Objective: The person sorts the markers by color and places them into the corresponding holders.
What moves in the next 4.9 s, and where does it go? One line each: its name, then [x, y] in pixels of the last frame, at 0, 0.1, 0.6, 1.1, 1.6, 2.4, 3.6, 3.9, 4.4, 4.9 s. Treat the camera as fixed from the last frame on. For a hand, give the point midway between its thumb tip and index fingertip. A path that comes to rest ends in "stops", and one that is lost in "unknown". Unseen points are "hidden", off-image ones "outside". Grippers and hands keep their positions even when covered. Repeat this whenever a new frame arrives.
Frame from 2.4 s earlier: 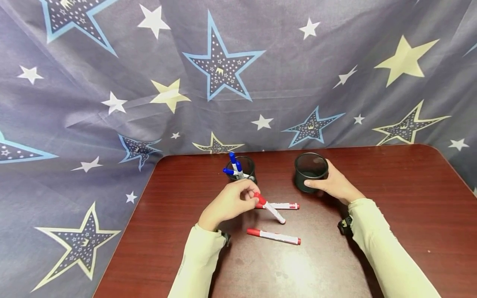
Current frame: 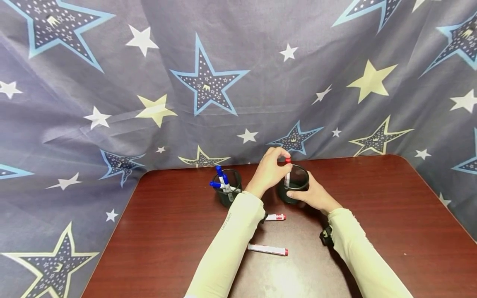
red-capped white marker: [271, 218] [271, 218] [271, 218] [271, 218] [262, 221] [262, 219] [273, 202] [280, 200] [287, 175] [298, 166]
left hand: [283, 162] [282, 161] [266, 186] [239, 218] [236, 224] [239, 220] [265, 188] [272, 184] [281, 160] [283, 156]

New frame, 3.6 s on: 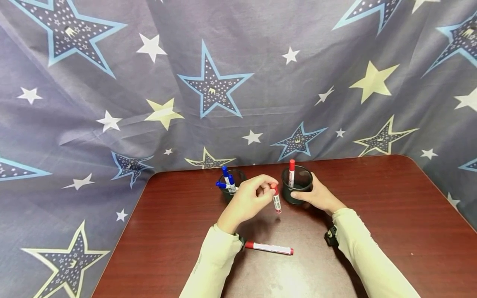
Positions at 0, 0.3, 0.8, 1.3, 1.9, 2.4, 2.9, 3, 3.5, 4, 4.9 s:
red-capped white marker: [277, 199] [284, 196] [290, 172] [301, 164] [302, 165] [305, 171] [304, 173] [304, 173] [305, 173] [295, 182] [295, 182]
left hand: [269, 188] [277, 183] [285, 160] [287, 156] [294, 155] [298, 162] [297, 165] [297, 165] [298, 163] [299, 161] [260, 218]

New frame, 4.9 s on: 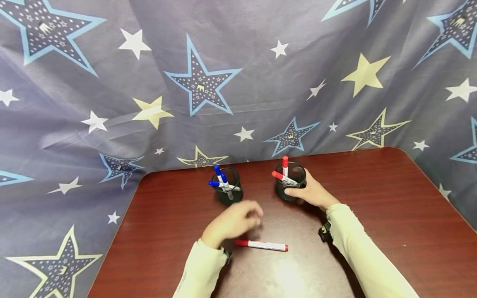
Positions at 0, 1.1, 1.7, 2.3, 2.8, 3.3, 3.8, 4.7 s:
red-capped white marker: [262, 245] [259, 235] [254, 207] [279, 171] [285, 171] [288, 176] stops
left hand: [254, 216] [237, 232] [246, 196] [265, 164] [278, 161] [282, 167] stops

